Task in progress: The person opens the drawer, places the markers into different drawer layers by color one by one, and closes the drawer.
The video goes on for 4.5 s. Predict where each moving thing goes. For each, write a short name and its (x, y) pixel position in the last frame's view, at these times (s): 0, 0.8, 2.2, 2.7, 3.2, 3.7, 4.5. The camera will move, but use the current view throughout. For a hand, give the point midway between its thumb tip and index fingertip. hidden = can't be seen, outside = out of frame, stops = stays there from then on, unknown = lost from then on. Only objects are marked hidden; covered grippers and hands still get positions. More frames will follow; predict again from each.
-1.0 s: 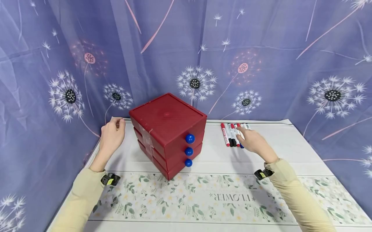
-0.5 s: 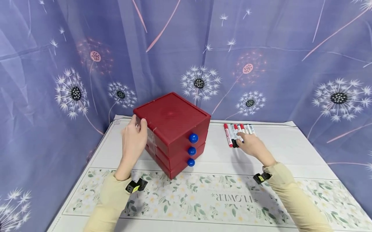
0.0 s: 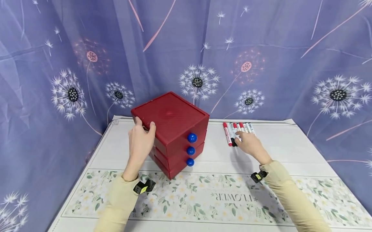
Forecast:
red top drawer with blue knob: (188, 137) (188, 137) (187, 137) (188, 138) (191, 139) (193, 140) (195, 144)
right hand: (237, 136) (223, 129) (193, 139) (194, 140) (198, 144) (202, 146) (208, 152)

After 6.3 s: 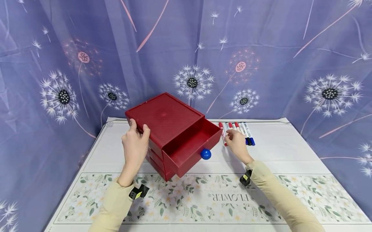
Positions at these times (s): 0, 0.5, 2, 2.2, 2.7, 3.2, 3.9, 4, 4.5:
white marker with red cap: (223, 134) (223, 133) (223, 133) (223, 131) (222, 127) (220, 122) (220, 116) (219, 114) (215, 113)
right hand: (228, 134) (226, 140) (227, 140) (227, 139) (227, 133) (228, 131) (228, 125) (228, 124) (225, 120)

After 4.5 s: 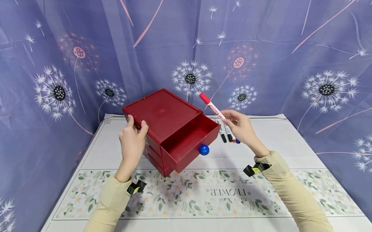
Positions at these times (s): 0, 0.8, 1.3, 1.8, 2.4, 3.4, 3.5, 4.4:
white marker with red cap: (214, 108) (200, 126) (206, 133) hidden hidden hidden hidden hidden
right hand: (223, 116) (216, 119) (217, 122) (217, 128) (223, 115) (232, 117) (232, 117) (233, 126)

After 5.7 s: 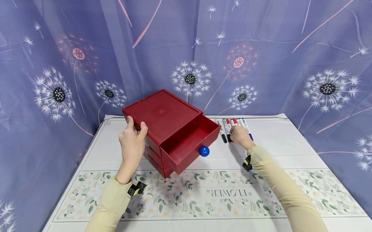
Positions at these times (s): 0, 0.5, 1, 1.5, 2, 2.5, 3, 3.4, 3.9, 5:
white marker with red cap: (230, 129) (229, 130) (228, 129) (230, 129) (230, 124) (229, 120) (230, 114) (228, 111) (227, 109) (218, 110)
right hand: (234, 135) (234, 137) (233, 138) (234, 138) (234, 135) (234, 129) (234, 123) (234, 122) (233, 120) (228, 115)

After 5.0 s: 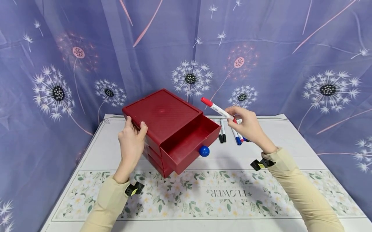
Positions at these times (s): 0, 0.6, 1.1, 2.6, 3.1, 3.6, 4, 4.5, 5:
white marker with red cap: (219, 110) (211, 119) (204, 130) (189, 132) stops
right hand: (228, 116) (225, 115) (219, 118) (217, 124) (223, 118) (230, 118) (232, 121) (239, 125) (242, 130)

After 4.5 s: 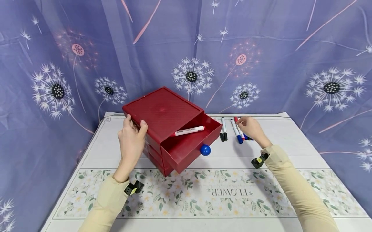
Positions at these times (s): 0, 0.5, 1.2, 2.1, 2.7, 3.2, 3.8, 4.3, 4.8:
white marker with red cap: (239, 129) (239, 129) (239, 129) (235, 127) (237, 129) (238, 127) (236, 125) (235, 123) (230, 120)
right hand: (240, 124) (244, 129) (242, 134) (242, 135) (242, 137) (242, 136) (243, 134) (243, 133) (241, 130)

